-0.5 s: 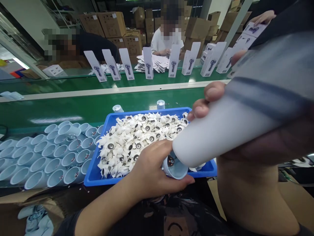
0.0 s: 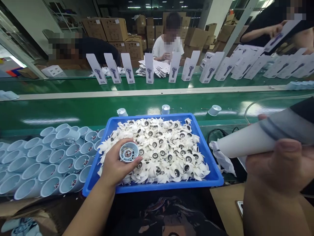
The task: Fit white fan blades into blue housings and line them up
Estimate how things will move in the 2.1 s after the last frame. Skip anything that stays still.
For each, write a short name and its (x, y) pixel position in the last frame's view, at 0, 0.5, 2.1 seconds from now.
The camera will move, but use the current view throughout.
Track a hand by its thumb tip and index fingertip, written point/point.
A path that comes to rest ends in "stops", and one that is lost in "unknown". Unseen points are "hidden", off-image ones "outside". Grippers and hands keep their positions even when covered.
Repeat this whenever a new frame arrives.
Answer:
light blue fan housing: (129, 153) (132, 158) (145, 175)
left hand: (140, 155)/(133, 142) (142, 162)/(136, 147) (153, 181)/(149, 159)

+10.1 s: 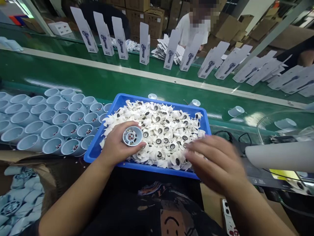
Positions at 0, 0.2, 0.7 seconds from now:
light blue fan housing: (132, 136) (129, 137) (128, 142)
left hand: (144, 141)/(138, 126) (141, 143)/(135, 128) (140, 150)/(135, 131)
right hand: (177, 151)/(173, 144) (170, 136)/(166, 132) (167, 142)/(162, 137)

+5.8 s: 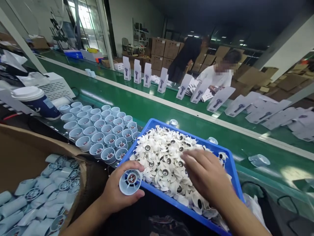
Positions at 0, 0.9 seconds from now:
light blue fan housing: (130, 182) (143, 167)
left hand: (143, 190)/(139, 168) (146, 174)/(150, 156)

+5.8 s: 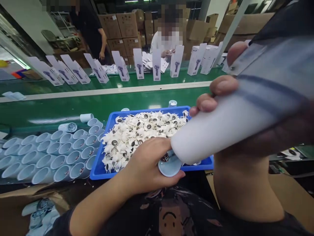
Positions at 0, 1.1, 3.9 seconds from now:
white dispenser bottle with green lid: (245, 108) (272, 130) (272, 130)
light blue fan housing: (170, 164) (116, 167) (94, 76)
left hand: (181, 170)/(180, 151) (128, 171)/(123, 154) (98, 76)/(94, 69)

